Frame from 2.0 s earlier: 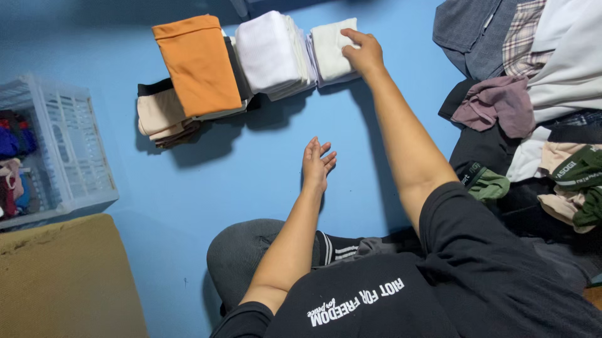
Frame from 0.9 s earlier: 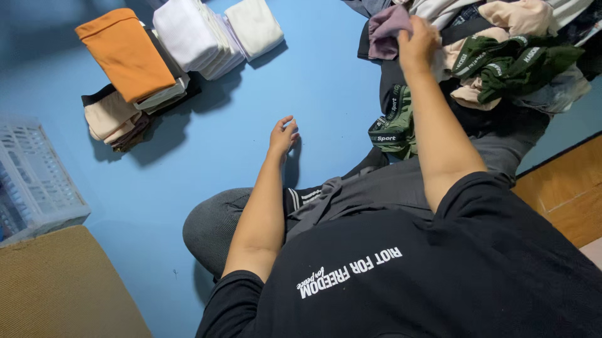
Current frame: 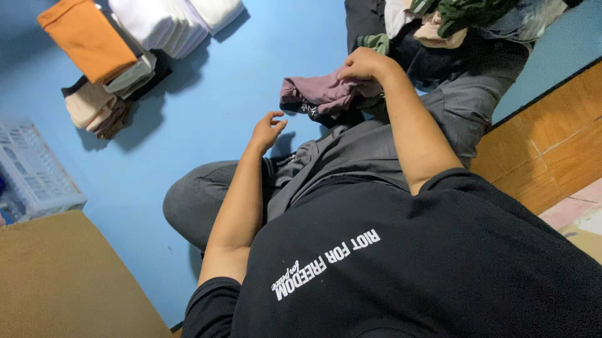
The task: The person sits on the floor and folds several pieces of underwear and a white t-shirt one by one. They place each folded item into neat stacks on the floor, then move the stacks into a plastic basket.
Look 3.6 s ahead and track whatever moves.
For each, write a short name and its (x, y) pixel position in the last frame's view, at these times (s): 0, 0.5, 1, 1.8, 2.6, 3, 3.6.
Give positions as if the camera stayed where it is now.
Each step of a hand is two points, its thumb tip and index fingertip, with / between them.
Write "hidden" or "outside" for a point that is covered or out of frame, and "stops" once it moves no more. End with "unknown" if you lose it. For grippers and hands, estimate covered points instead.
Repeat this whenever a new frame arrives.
mauve briefs with black waistband: (325, 95) (357, 92) stops
white sleeveless shirt: (395, 17) (365, 21) outside (303, 124) (274, 98) (256, 77) (264, 115)
left hand: (286, 121)/(282, 113) (328, 92)/(330, 86) outside (291, 95)/(298, 94) (203, 55)/(210, 47) (176, 57)/(187, 53) (197, 89)/(209, 81)
right hand: (342, 71)/(347, 69) (370, 48)/(364, 36) (358, 32)/(361, 15) (304, 80)/(290, 62) (331, 73)/(330, 64) (351, 10)/(345, 2) (313, 77)/(297, 87)

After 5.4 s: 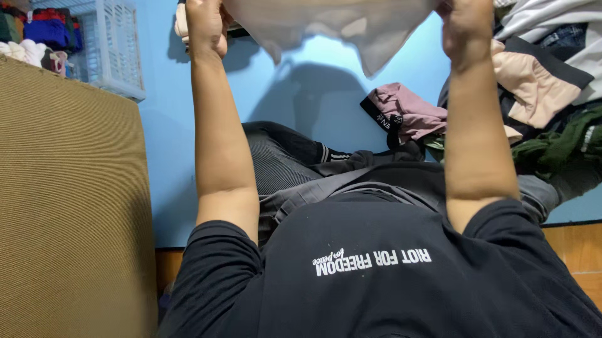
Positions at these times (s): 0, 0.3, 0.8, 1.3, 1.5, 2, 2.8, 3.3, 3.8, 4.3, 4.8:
mauve briefs with black waistband: (409, 112) (409, 112) (409, 112) (409, 112) (409, 112) (409, 112) (409, 112) (437, 96) stops
white sleeveless shirt: (329, 21) (326, 53) (329, 73) (327, 77) (328, 76) (329, 73) (333, 75) (326, 86) (325, 84) (331, 84) (330, 89)
left hand: outside (258, 73)/(263, 66) (265, 99)/(272, 94) (265, 116)/(268, 106) (270, 109)/(268, 104) (275, 82)/(272, 82) (272, 104)/(270, 85) (277, 124)/(272, 123) (274, 124)/(265, 122) (275, 104)/(271, 98) (275, 130)/(278, 118)

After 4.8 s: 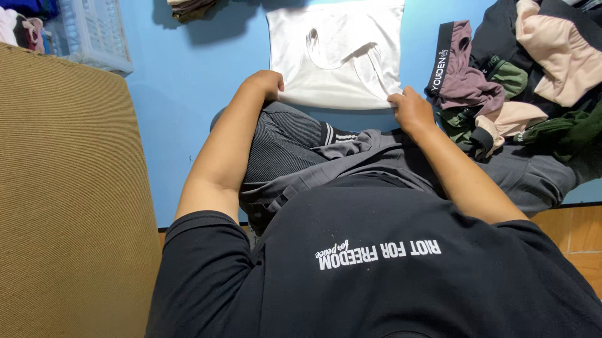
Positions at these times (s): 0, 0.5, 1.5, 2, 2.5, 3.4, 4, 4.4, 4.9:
white sleeveless shirt: (336, 56) (335, 41) (335, 46) (334, 53) (339, 54) (340, 59) (349, 56) (349, 60) (355, 61)
left hand: (275, 103)/(278, 89) (277, 57)/(275, 61) (277, 75)/(283, 64) (279, 66)/(271, 65) (291, 49)/(282, 35) (293, 63)/(279, 52) (278, 74)/(287, 68) (289, 68)/(272, 63) (291, 71)/(283, 71)
right hand: (396, 107)/(390, 99) (401, 58)/(404, 46) (394, 73)/(393, 68) (409, 70)/(413, 65) (397, 37)/(402, 25) (395, 55)/(403, 41) (422, 50)/(417, 49) (375, 70)/(389, 39) (324, 101)/(329, 62)

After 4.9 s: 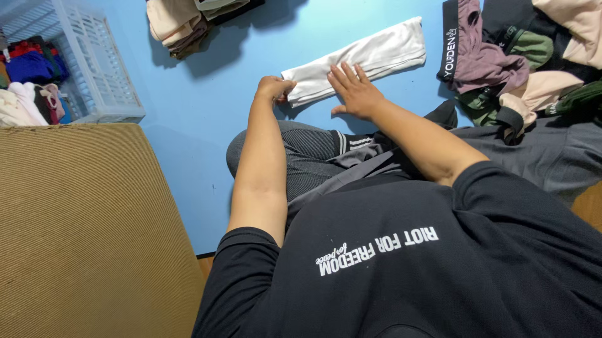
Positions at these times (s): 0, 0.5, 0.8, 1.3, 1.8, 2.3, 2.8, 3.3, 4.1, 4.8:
white sleeveless shirt: (355, 62) (362, 61) (372, 59) (370, 59) (366, 61) (340, 66) (353, 70) (350, 63) outside outside
left hand: (295, 84)/(288, 86) (311, 68)/(308, 71) (332, 64)/(324, 62) (328, 72)/(310, 68) (331, 72)/(321, 76) (331, 66)/(328, 69) (337, 59)/(330, 49) (344, 53)/(345, 51) (340, 41)/(344, 48) (356, 51)/(354, 49)
right hand: (330, 107)/(329, 69) (326, 78)/(325, 67) (347, 66)/(352, 48) (351, 75)/(350, 59) (403, 53)/(416, 49) (353, 60)/(355, 45) (363, 56)/(361, 35) (357, 61)/(369, 35) outside (422, 87)/(419, 70)

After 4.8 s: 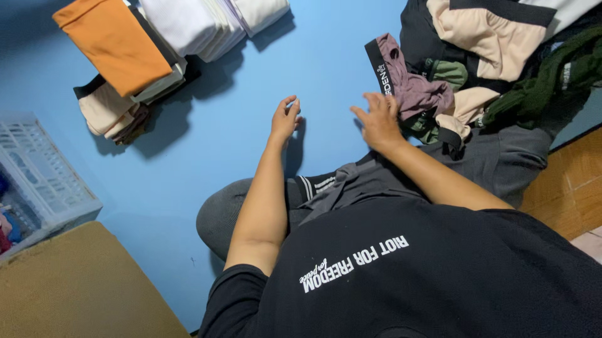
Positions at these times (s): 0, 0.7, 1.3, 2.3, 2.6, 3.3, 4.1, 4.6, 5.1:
mauve briefs with black waistband: (410, 84) (340, 142) (339, 145) (328, 123) (300, 108) (305, 113) stops
left hand: (297, 102)/(296, 99) (329, 118)/(332, 113) (336, 149)/(330, 125) (254, 117)/(245, 112) (291, 141)/(288, 132) (304, 160)/(303, 152) (291, 147)/(277, 149) (274, 154)/(267, 139) (282, 157)/(284, 146)
right hand: (362, 122)/(354, 109) (347, 138)/(340, 131) (368, 124)/(360, 115) (374, 67)/(375, 43) (331, 128)/(327, 119) (342, 150)/(335, 142) (330, 128)/(327, 108) (350, 135)/(334, 117) (348, 126)/(343, 122)

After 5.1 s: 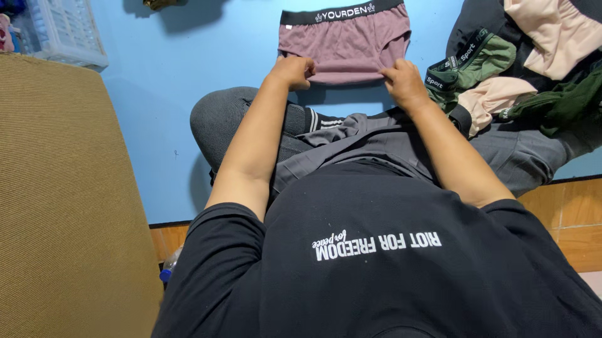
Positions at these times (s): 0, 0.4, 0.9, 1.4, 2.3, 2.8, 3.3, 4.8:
mauve briefs with black waistband: (344, 45) (345, 43) (349, 41) (353, 45) (363, 41) (386, 36) (382, 41) (356, 45)
left hand: (303, 86)/(309, 74) (297, 73)/(296, 65) (311, 42)/(313, 26) (320, 53)/(296, 25) (304, 50)/(299, 42) (354, 56)/(356, 35) (379, 88)/(378, 46) (344, 49)/(334, 50)
right hand: (385, 79)/(382, 72) (401, 61)/(402, 54) (382, 22)/(384, 5) (396, 42)/(417, 13) (329, 61)/(322, 39) (369, 40)/(375, 18) (409, 44)/(434, 30) (365, 49)/(378, 45)

